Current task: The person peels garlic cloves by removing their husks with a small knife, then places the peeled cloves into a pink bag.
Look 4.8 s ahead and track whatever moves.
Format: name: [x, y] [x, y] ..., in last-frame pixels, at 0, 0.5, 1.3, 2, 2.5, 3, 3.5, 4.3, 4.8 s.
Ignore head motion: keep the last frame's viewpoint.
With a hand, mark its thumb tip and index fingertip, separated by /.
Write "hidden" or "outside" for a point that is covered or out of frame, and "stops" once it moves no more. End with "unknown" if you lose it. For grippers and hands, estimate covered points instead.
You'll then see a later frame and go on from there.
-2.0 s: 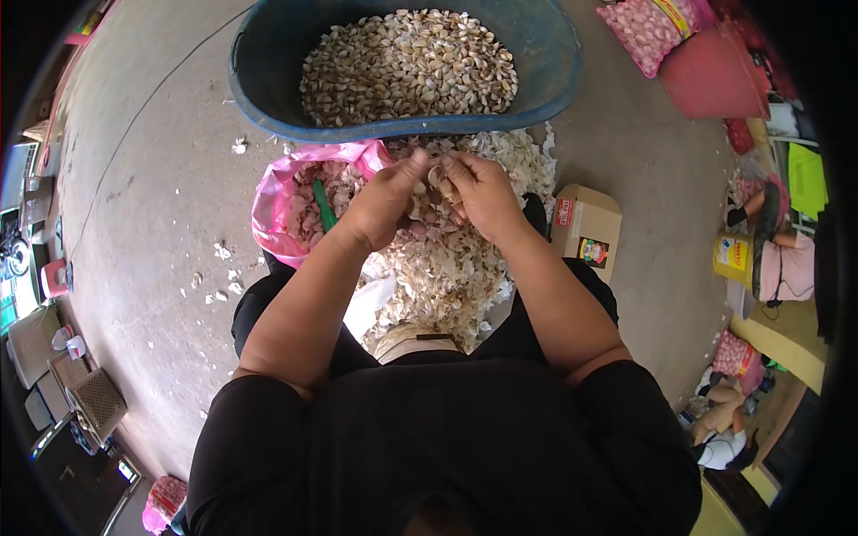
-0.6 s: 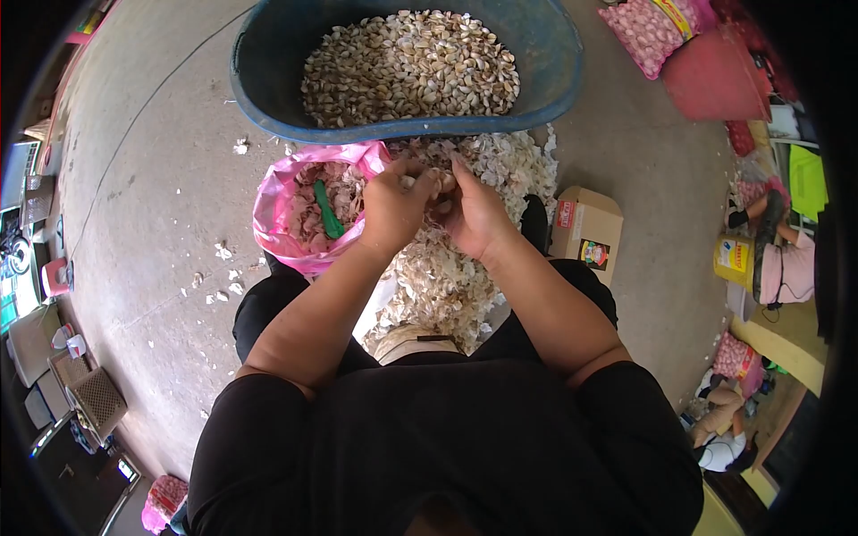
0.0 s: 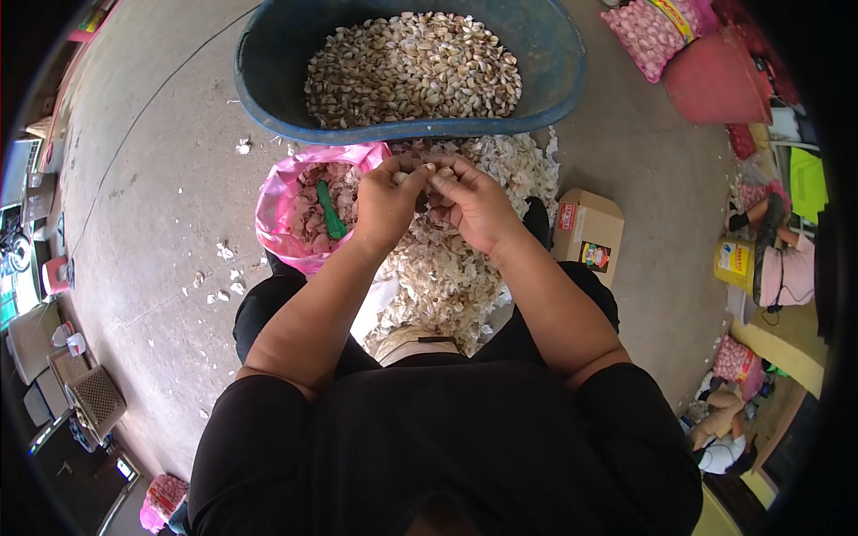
broken garlic bulb: [426, 173] [418, 181] [353, 178] [409, 188] [409, 180] [408, 176] [405, 174] [402, 187] [409, 175]
left hand: [428, 171]/[424, 171] [415, 176]/[414, 181] [336, 149]/[362, 160] [398, 164]/[413, 175] [397, 151]/[419, 159] [386, 148]/[413, 173] [423, 172]/[420, 170] [415, 203]/[404, 181] [412, 167]/[414, 160]
right hand: [441, 178]/[428, 164] [438, 180]/[429, 176] [366, 164]/[367, 150] [416, 183]/[421, 177] [416, 169]/[419, 169] [426, 160]/[418, 172] [432, 174]/[417, 159] [407, 192]/[415, 183] [413, 163]/[421, 169]

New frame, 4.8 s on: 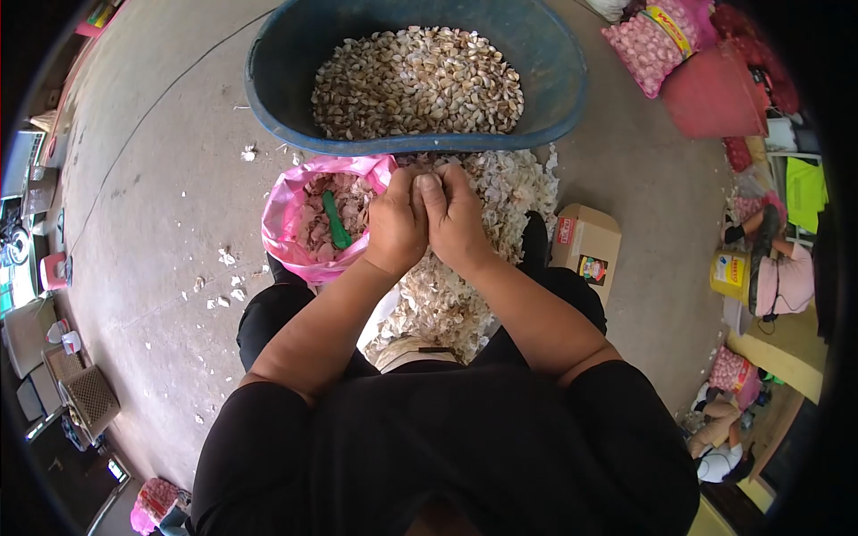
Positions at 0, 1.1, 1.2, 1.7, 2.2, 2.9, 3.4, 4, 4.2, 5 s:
broken garlic bulb: [420, 188] [429, 194] [429, 194] [423, 201] [419, 182] [430, 188] [435, 200] [415, 185] [408, 183] [432, 186]
left hand: [423, 180]/[425, 174] [426, 187]/[433, 183] [425, 186]/[431, 186] [421, 190]/[422, 186] [414, 178]/[422, 168] [429, 191]/[436, 182] [433, 207]/[437, 198] [413, 177]/[424, 174] [405, 174]/[419, 170] [434, 181]/[436, 190]
right hand: [425, 177]/[431, 183] [426, 208]/[442, 197] [427, 207]/[443, 199] [421, 216]/[431, 204] [450, 173]/[450, 179] [446, 194]/[455, 206] [434, 203]/[453, 200] [481, 137]/[470, 144] [517, 51]/[502, 52] [440, 190]/[435, 204]

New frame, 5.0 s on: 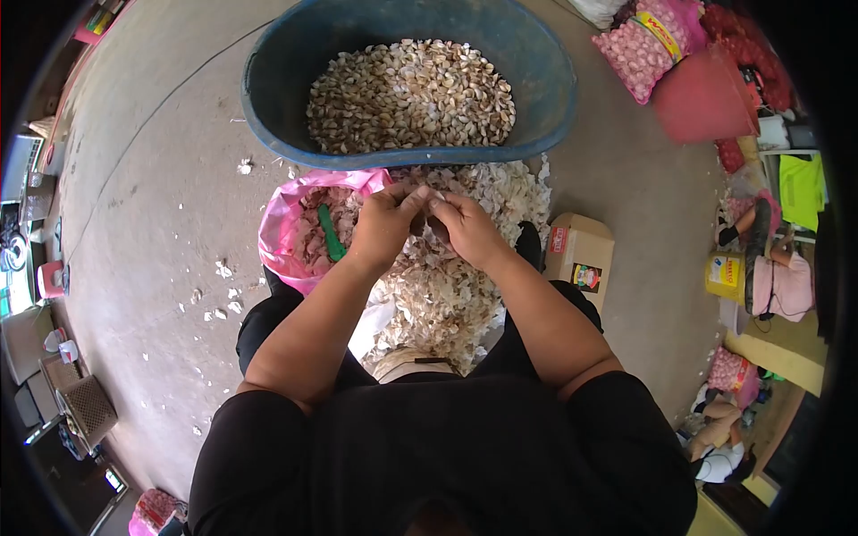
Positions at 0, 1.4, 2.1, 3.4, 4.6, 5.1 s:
broken garlic bulb: [425, 200] [429, 210] [442, 236] hidden hidden hidden
left hand: [426, 195]/[428, 203] [434, 214]/[432, 203] [433, 236]/[444, 222] [313, 159]/[316, 142] [244, 190]/[243, 186] [307, 283]/[291, 281]
right hand: [432, 203]/[428, 217] [438, 203]/[436, 215] [443, 202]/[422, 215] [434, 102]/[432, 102] [455, 206]/[454, 207] [339, 244]/[335, 223]

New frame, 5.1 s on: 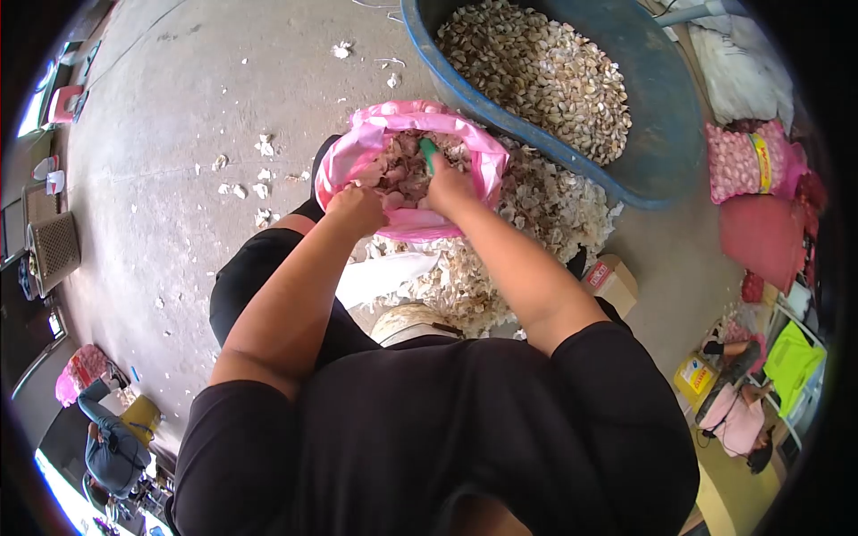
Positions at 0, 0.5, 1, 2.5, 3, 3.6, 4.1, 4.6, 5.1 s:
green utility knife: [429, 154] [494, 207] [526, 232] [551, 232] [502, 194] [445, 167] stops
whole white garlic bulb: hidden hidden hidden [514, 206] [500, 165] [553, 212] [564, 231] [565, 240] [558, 241]
left hand: [386, 212]/[365, 200] [398, 161]/[407, 146] [427, 155]/[412, 142] [529, 164]/[537, 197] [494, 131]/[502, 140] [559, 187]/[550, 187] [576, 194]/[572, 213] [579, 208]/[578, 224] [560, 207]/[562, 215]
right hand: [435, 186]/[438, 162] [495, 233]/[503, 215] [530, 262]/[530, 265] [580, 275]/[587, 245] [529, 224]/[519, 214] [551, 222]/[551, 227] [578, 241]/[585, 245] [578, 230]/[567, 237] [583, 222]/[572, 227]

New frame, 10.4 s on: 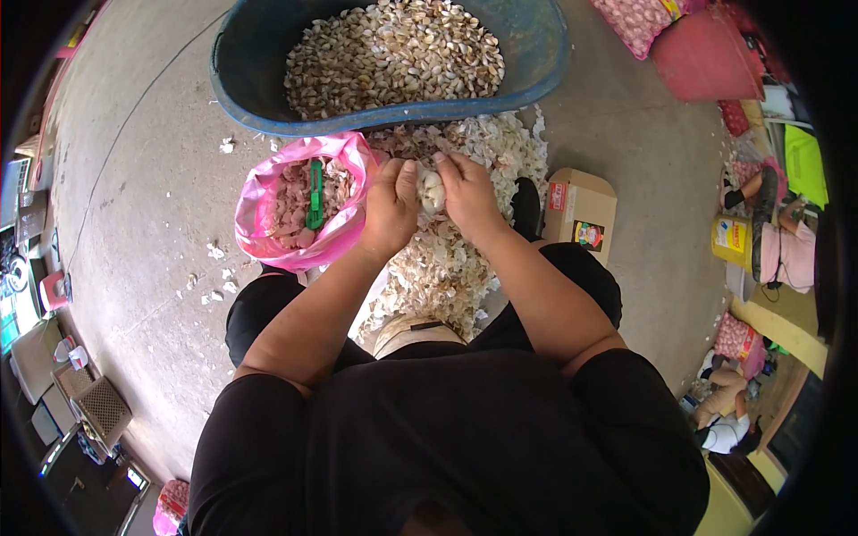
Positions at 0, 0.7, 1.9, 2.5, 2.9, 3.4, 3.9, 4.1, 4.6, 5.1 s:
whole white garlic bulb: [430, 190] [417, 188] [414, 175] [410, 181] [400, 176] [413, 180] [415, 173] [416, 174] [412, 173] [398, 180]
left hand: [407, 164]/[413, 171] [398, 160]/[407, 174] [422, 175]/[426, 178] [410, 172]/[412, 175] [394, 163]/[406, 164] [387, 159]/[389, 165] [409, 169]/[406, 176] [411, 171]/[409, 177] [399, 167]/[407, 182] [400, 180]/[404, 183]
right hand: [434, 154]/[432, 175] [422, 166]/[435, 168] [430, 165]/[435, 174] [417, 189]/[431, 188] [435, 165]/[432, 168] [414, 178]/[421, 177] [417, 168]/[420, 177] [420, 168]/[416, 175] [415, 180]/[418, 191] [403, 185]/[404, 173]

